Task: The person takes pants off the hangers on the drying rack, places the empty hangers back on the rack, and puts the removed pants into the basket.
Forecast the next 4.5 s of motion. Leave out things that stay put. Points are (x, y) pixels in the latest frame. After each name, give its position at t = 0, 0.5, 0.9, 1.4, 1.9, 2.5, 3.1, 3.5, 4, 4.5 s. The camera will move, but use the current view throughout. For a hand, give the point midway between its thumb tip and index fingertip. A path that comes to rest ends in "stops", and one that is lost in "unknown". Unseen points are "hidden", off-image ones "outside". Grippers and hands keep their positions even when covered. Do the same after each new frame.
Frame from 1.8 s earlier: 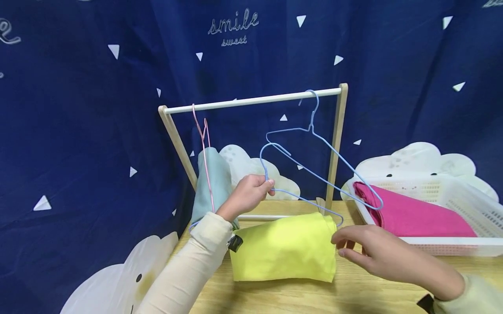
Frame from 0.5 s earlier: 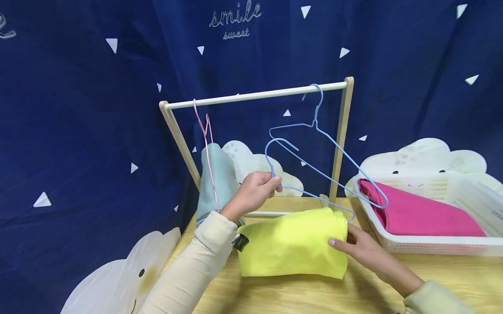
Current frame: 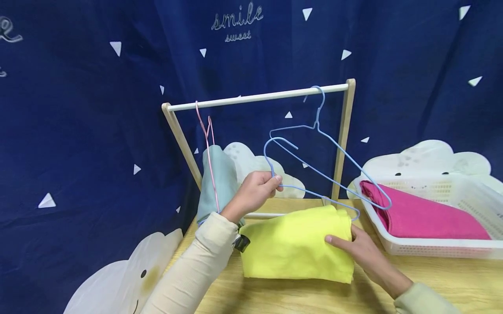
yellow folded pants: (297, 245) (300, 250) (300, 254) (303, 252) (303, 251) (299, 250) (301, 253) (304, 252) (309, 254) (309, 255)
left hand: (281, 187) (277, 189) (278, 190) (278, 192) (278, 193) (277, 194) (281, 197) (282, 197) (281, 196) (286, 196)

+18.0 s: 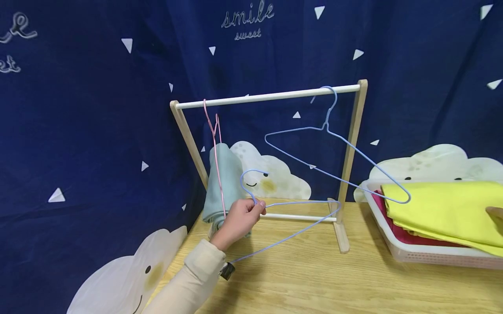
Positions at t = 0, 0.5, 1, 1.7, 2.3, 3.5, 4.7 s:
blue wire hanger: (275, 220) (274, 221) (270, 222) (273, 232) (272, 237) (275, 241) (286, 244)
left hand: (266, 211) (264, 215) (269, 217) (276, 222) (276, 226) (284, 228) (292, 221)

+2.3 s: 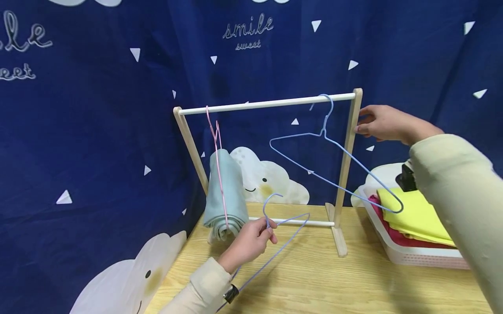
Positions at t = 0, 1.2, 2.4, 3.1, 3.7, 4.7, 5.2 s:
blue wire hanger: (272, 240) (275, 244) (286, 246) (296, 234) (298, 219) (305, 181) (310, 169)
left hand: (276, 229) (283, 231) (291, 224) (295, 208) (298, 190) (300, 146) (304, 135)
right hand: (358, 122) (351, 126) stops

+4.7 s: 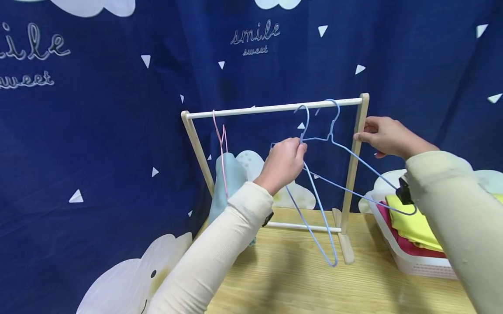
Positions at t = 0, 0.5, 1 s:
blue wire hanger: (309, 185) (314, 173) (311, 171)
left hand: (304, 150) (309, 139) (308, 139)

